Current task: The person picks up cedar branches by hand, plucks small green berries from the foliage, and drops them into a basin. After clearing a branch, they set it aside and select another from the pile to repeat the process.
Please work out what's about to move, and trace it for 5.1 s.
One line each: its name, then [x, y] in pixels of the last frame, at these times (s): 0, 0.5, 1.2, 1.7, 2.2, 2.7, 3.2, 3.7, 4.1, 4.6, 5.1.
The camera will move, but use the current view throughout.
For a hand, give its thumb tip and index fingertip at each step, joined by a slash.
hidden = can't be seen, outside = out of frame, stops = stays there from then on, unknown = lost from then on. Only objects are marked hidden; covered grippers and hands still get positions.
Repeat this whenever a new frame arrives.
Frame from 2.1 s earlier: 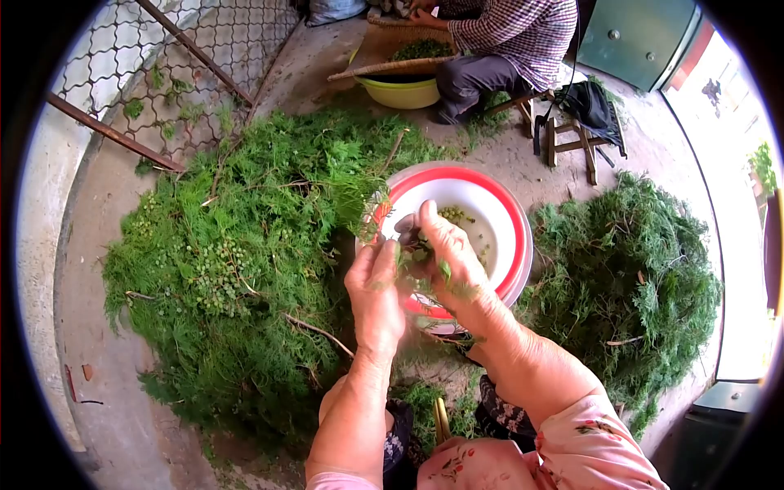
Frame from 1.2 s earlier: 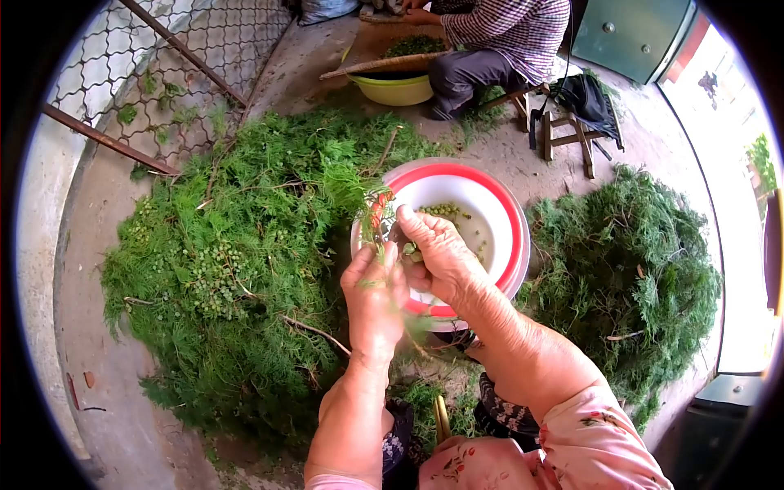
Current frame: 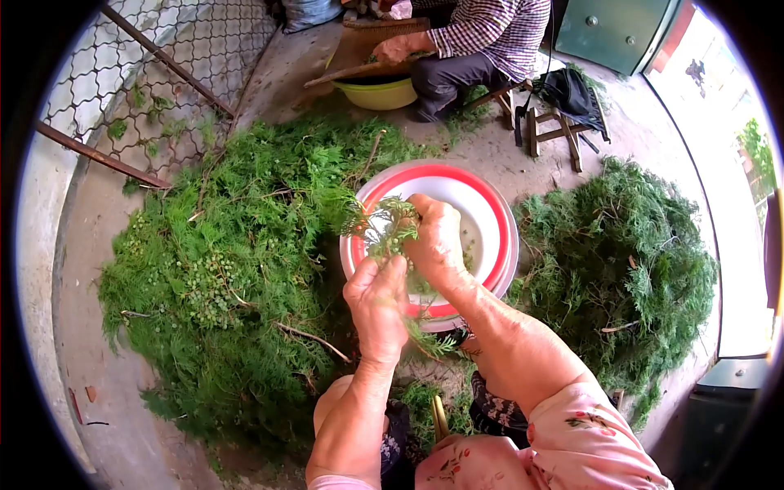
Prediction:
small cedar sprig: [377, 228] [358, 245] [354, 235] [354, 234] [351, 230] [356, 229] [349, 238] [366, 237] [368, 249] [351, 260] [385, 251]
left hand: [397, 262]/[399, 271] [366, 257]/[375, 262] [352, 247]/[365, 268] [347, 247]/[357, 255] [346, 242]/[354, 255] [335, 251]/[348, 269] [346, 254]/[355, 262] [367, 252]/[373, 271] [369, 258]/[379, 266] [363, 264]/[374, 277] [382, 271]/[385, 278]
right hand: [405, 205]/[412, 208] [414, 205]/[420, 216] [382, 222]/[371, 219] [371, 235]/[366, 239] [370, 236]/[362, 229] [414, 206]/[407, 204] [416, 200]/[408, 199] [384, 233]/[387, 223] [395, 241]/[391, 235] [432, 210]/[427, 195] [389, 241]/[390, 233]

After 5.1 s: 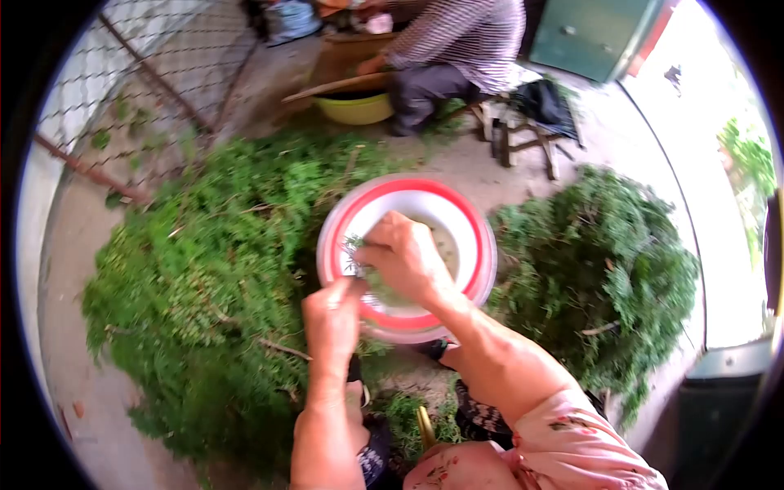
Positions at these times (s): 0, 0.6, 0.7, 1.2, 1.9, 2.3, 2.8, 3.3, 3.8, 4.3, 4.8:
small cedar sprig: [361, 263] [401, 240] [442, 162] hidden hidden hidden hidden hidden hidden hidden hidden
large cedar branch with green berries: [220, 317] [220, 317] [220, 317] [220, 317] [220, 317] [220, 317] [220, 317] [216, 316] [198, 339] [170, 357] [145, 377]
left hand: [359, 283]/[362, 291] [341, 271]/[324, 253] [331, 270]/[315, 251] [338, 272]/[333, 261] [225, 335]/[223, 322] [267, 387]/[269, 385] [296, 355]/[291, 353] [292, 345]/[282, 344] [243, 379]/[256, 379] [221, 425]/[236, 425] outside/[251, 486]
right hand: [365, 254]/[366, 246] [418, 232]/[413, 228] [506, 184]/[498, 181] [447, 194]/[440, 186] [354, 243]/[350, 240] [324, 261]/[320, 259] [327, 275]/[322, 271] [330, 277]/[326, 274] [327, 282]/[321, 281] [302, 346]/[298, 342] outside

